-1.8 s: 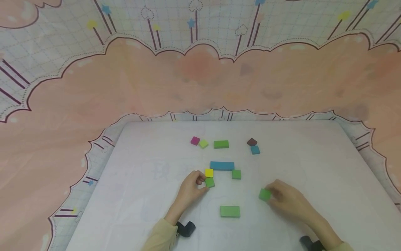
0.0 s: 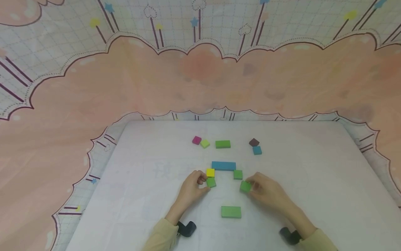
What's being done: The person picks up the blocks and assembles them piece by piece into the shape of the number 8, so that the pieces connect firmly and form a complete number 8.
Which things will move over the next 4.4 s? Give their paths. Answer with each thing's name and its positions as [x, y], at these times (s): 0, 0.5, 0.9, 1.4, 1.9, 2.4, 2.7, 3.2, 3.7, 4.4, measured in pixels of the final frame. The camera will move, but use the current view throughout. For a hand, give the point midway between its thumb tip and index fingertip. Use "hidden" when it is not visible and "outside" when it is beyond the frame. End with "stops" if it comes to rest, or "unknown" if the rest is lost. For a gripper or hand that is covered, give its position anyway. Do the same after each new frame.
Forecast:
green square block: [246, 187] [242, 187] [239, 186] [238, 185] stops
left hand: [204, 184] [204, 184] [204, 184] [204, 184] [204, 184] [203, 185] [204, 184] [201, 185] [212, 194] [226, 208]
right hand: [244, 187] [239, 186] [237, 187] stops

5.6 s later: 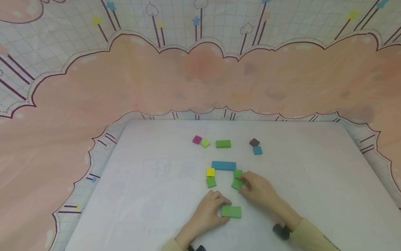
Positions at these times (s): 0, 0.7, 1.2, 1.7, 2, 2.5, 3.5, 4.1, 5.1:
green rectangular block: [231, 211] [231, 211] [230, 210] [227, 204] [225, 200] [224, 194] [224, 192] stops
left hand: [226, 211] [226, 212] [226, 210] [222, 205] [220, 199] [218, 194] [218, 191] stops

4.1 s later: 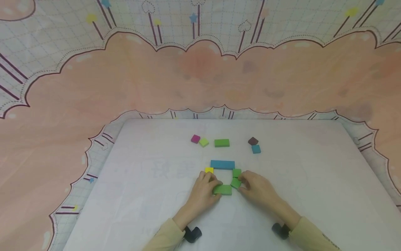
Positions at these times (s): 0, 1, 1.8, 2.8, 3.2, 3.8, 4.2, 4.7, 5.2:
left hand: [217, 189] [216, 188] [217, 189] [216, 185] [214, 178] [209, 166] [208, 162] stops
right hand: [234, 185] [234, 185] [234, 185] [237, 183] [242, 176] [249, 166] [252, 160] [255, 155] [256, 152]

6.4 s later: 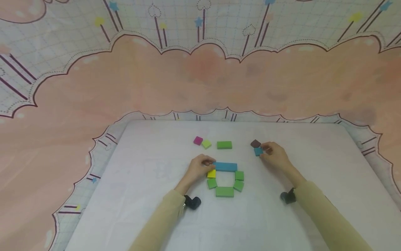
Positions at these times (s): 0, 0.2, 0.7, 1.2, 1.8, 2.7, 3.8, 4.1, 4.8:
blue square block: [258, 151] [258, 151] [259, 151] [258, 152] [253, 154] [242, 157] [238, 159] stops
right hand: [257, 150] [257, 151] [257, 151] [257, 152] [252, 155] [241, 157] [236, 159] stops

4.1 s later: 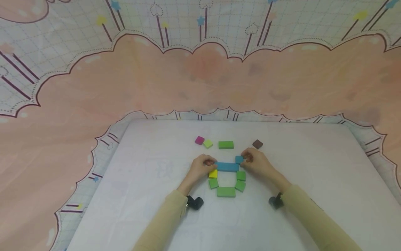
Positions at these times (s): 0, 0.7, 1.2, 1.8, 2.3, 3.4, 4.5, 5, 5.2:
left hand: [212, 164] [212, 164] [210, 161] [203, 154] [203, 143] [202, 144] stops

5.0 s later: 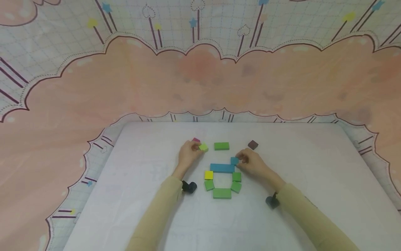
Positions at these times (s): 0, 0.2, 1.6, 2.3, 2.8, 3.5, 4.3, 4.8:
lime green square block: [204, 148] [204, 148] [208, 156] [209, 159] stops
left hand: [198, 148] [198, 149] [202, 156] [204, 159] stops

